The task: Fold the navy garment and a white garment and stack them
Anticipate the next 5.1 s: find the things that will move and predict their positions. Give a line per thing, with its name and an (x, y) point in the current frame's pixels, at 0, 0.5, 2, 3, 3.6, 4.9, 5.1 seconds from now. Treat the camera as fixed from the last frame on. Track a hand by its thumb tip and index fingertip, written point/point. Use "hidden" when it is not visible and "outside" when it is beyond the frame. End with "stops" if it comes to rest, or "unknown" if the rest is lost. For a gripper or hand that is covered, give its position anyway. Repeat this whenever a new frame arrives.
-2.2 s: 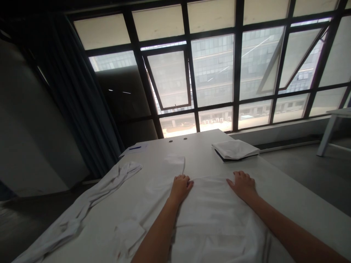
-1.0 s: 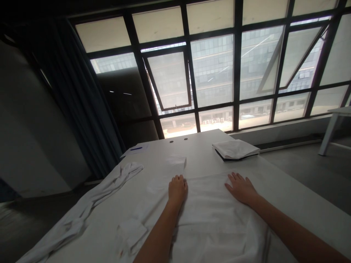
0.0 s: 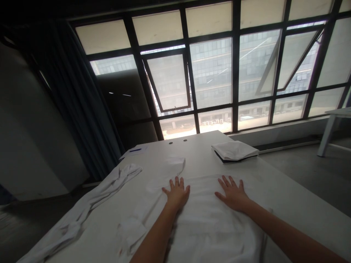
white collared shirt: (202, 216) (197, 213) (192, 210) (194, 193) (192, 195) stops
left hand: (186, 187)/(182, 179) (171, 206)/(164, 193) (167, 227)/(166, 207) (177, 202)/(174, 190) (176, 203)/(175, 193) (162, 221)/(165, 206) (180, 211)/(180, 195)
right hand: (216, 193)/(219, 180) (215, 184)/(216, 173) (229, 194)/(230, 188) (227, 157)/(221, 151) (215, 189)/(214, 179) (219, 196)/(218, 184) (191, 205)/(187, 191)

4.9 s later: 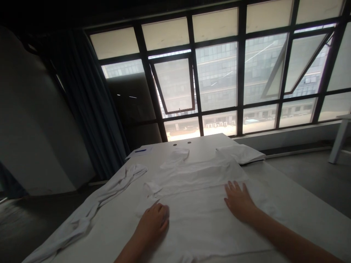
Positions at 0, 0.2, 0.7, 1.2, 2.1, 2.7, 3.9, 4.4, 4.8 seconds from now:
white collared shirt: (197, 199) (198, 198) (197, 200) (199, 201) (201, 203) (204, 208) (202, 217) (203, 217) (202, 222)
left hand: (168, 221)/(170, 206) (185, 212)/(185, 197) (164, 224)/(161, 206) (163, 226)/(160, 206) (163, 235)/(164, 212) (200, 224)/(199, 202) (176, 244)/(181, 218) (189, 195)/(183, 183) (171, 201)/(164, 189)
right hand: (224, 199)/(223, 188) (197, 207)/(192, 193) (232, 198)/(232, 185) (192, 212)/(192, 198) (253, 223)/(249, 203) (212, 220)/(206, 204) (244, 218)/(239, 204) (208, 192)/(208, 181) (233, 194)/(234, 182)

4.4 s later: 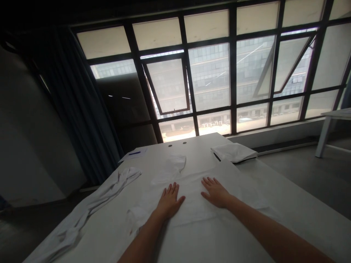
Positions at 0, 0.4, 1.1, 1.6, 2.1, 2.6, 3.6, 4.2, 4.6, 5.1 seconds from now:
white collared shirt: (197, 218) (197, 223) (199, 223) (202, 228) (204, 227) (204, 228) (189, 209) stops
left hand: (184, 196)/(178, 185) (165, 204)/(158, 192) (192, 199)/(187, 188) (169, 198)/(159, 189) (178, 218)/(172, 203) (170, 218)/(165, 202) (161, 195)/(157, 186) (158, 196)/(158, 188) (186, 224)/(180, 202) (145, 250)/(148, 224)
right hand: (202, 192)/(202, 181) (227, 193)/(228, 181) (195, 196)/(194, 185) (245, 180)/(246, 171) (234, 210)/(230, 195) (250, 193)/(253, 194) (215, 176)/(214, 173) (214, 177)/(214, 172) (198, 211)/(195, 197) (233, 213)/(226, 196)

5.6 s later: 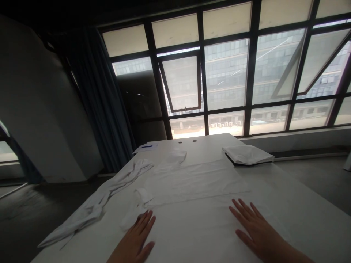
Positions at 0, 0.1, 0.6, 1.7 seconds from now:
white collared shirt: (197, 203) (197, 203) (199, 204) (207, 206)
left hand: (151, 241)/(155, 217) (151, 241)/(156, 218) (142, 200)/(140, 204) (150, 196)/(149, 195)
right hand: (240, 226)/(231, 206) (240, 232)/(231, 210) (255, 223)/(246, 206) (164, 200)/(162, 189)

